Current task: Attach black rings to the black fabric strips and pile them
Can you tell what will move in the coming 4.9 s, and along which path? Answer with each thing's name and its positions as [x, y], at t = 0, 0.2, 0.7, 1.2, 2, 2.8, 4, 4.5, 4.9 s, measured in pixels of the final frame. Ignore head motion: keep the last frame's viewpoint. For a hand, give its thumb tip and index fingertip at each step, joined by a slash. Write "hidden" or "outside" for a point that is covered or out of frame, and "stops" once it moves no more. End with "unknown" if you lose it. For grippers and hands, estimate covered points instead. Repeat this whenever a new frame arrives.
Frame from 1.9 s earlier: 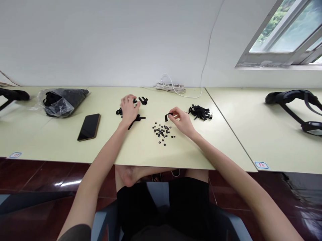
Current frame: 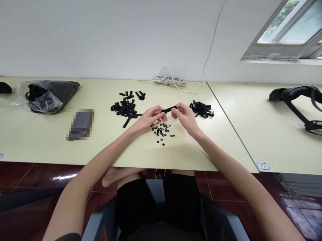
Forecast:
black fabric strip: [169, 110] [170, 108] [165, 115] [163, 116] [167, 112] [165, 115] [166, 117] [162, 114] [164, 116]
left hand: [167, 113]/[166, 116] [166, 111]/[167, 117] [163, 112]/[165, 111] [166, 114]/[164, 114] [168, 114]/[165, 113] [167, 115]/[166, 117] [167, 119]/[166, 121] [162, 116]/[160, 118] [164, 118]/[160, 122]
right hand: [171, 109]/[174, 112] [171, 107]/[175, 111] [176, 102]/[172, 115] [165, 116]/[167, 115] [167, 113]/[170, 112] [166, 114]/[169, 115] [165, 114]/[172, 124] [163, 122]/[166, 123] [166, 118]/[164, 119]

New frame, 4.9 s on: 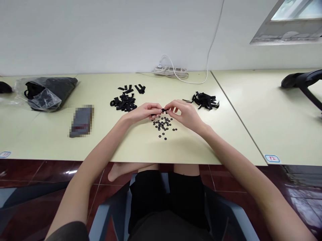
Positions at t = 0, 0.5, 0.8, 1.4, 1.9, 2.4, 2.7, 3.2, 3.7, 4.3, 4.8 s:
black fabric strip: [164, 110] [162, 112] [167, 110] [194, 99] hidden hidden hidden hidden hidden hidden hidden
black fabric strip: hidden hidden hidden [139, 108] [141, 100] [164, 104] [168, 104] [168, 103] [166, 106] [164, 113] [164, 114]
left hand: [165, 112]/[160, 116] [164, 108]/[159, 114] [166, 107]/[162, 113] [143, 110]/[141, 107] [148, 103]/[144, 103] [163, 99]/[162, 104] [163, 100]/[161, 102] [168, 107]/[166, 109] [168, 108]/[164, 109] [169, 112]/[167, 115] [168, 112]/[166, 116]
right hand: [167, 111]/[165, 112] [168, 109]/[168, 113] [167, 109]/[168, 113] [196, 96]/[196, 96] [184, 101]/[184, 102] [165, 109]/[166, 110] [168, 106]/[170, 106] [169, 104]/[170, 103] [170, 105]/[169, 107] [169, 111]/[172, 114] [169, 113]/[171, 116]

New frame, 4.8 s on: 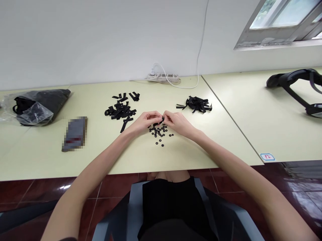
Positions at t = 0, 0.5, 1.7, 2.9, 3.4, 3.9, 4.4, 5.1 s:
black fabric strip: [160, 121] [157, 113] [158, 121] [196, 99] hidden hidden hidden hidden
black fabric strip: hidden hidden hidden [132, 112] [133, 111] [131, 101] [158, 113] [159, 113]
left hand: [164, 119]/[163, 122] [158, 113]/[155, 115] [162, 119]/[155, 125] [135, 115]/[135, 114] [133, 108]/[133, 110] [134, 102]/[132, 99] [160, 112]/[154, 104] [159, 110]/[151, 103]
right hand: [165, 119]/[167, 122] [163, 122]/[170, 126] [162, 120]/[161, 120] [196, 97]/[194, 94] [186, 102]/[183, 100] [184, 103]/[181, 102] [155, 120]/[159, 121] [159, 115]/[161, 117]

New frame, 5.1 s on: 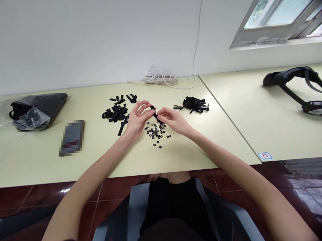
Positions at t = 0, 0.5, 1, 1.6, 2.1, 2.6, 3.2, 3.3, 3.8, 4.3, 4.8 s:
black fabric strip: [155, 115] [163, 117] [162, 114] [159, 116] [161, 120] [159, 115] [161, 118] [160, 117] [155, 118] [157, 121] [154, 118]
left hand: [156, 112]/[148, 105] [164, 124]/[165, 119] [163, 119]/[163, 123] [162, 118]/[161, 125] [163, 121]/[160, 128] [161, 116]/[158, 123] [160, 117]/[156, 125] [160, 118]/[156, 126] [154, 116]/[150, 122] [158, 118]/[154, 124] [157, 116]/[153, 121]
right hand: [156, 117]/[158, 119] [165, 109]/[168, 114] [164, 112]/[165, 113] [161, 116]/[165, 119] [163, 121]/[166, 123] [165, 119]/[168, 122] [160, 119]/[156, 118] [161, 118]/[157, 120] [161, 119]/[158, 121] [160, 121]/[159, 120] [158, 125]/[156, 123]

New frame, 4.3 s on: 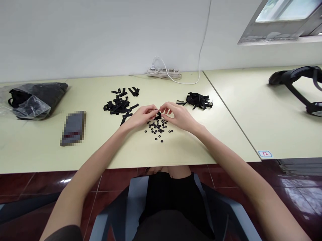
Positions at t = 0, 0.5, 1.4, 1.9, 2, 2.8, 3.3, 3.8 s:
black fabric strip: [158, 114] [156, 111] [159, 106] [180, 93] [191, 89] hidden hidden hidden
black fabric strip: [134, 106] [134, 106] [134, 106] [134, 105] [134, 105] [134, 104] [144, 101] [159, 107]
left hand: [160, 111]/[156, 117] [159, 109]/[154, 115] [159, 107]/[156, 112] [152, 101]/[151, 106] [150, 99]/[149, 104] [137, 105]/[137, 105] [148, 99]/[143, 99] [159, 105]/[156, 106]
right hand: [162, 114]/[161, 114] [160, 119]/[158, 116] [163, 111]/[164, 107] [182, 93]/[184, 96] [193, 88]/[195, 92] [185, 98]/[181, 98] [165, 108]/[163, 110] [161, 111]/[165, 113]

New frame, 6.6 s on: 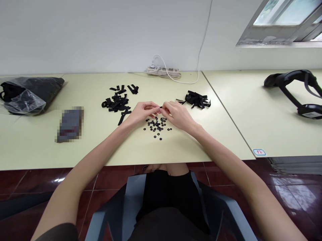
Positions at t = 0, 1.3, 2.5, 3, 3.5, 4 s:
black fabric strip: [160, 108] [162, 110] [162, 102] [159, 108] [159, 113] [154, 110]
left hand: [163, 108]/[160, 111] [165, 113]/[162, 115] [160, 104]/[156, 106] [161, 108]/[158, 109] [156, 112]/[156, 112] [156, 105]/[154, 105]
right hand: [161, 108]/[165, 114] [165, 113]/[167, 117] [160, 112]/[159, 114] [160, 110]/[158, 111] [159, 115]/[157, 116] [159, 114]/[156, 115]

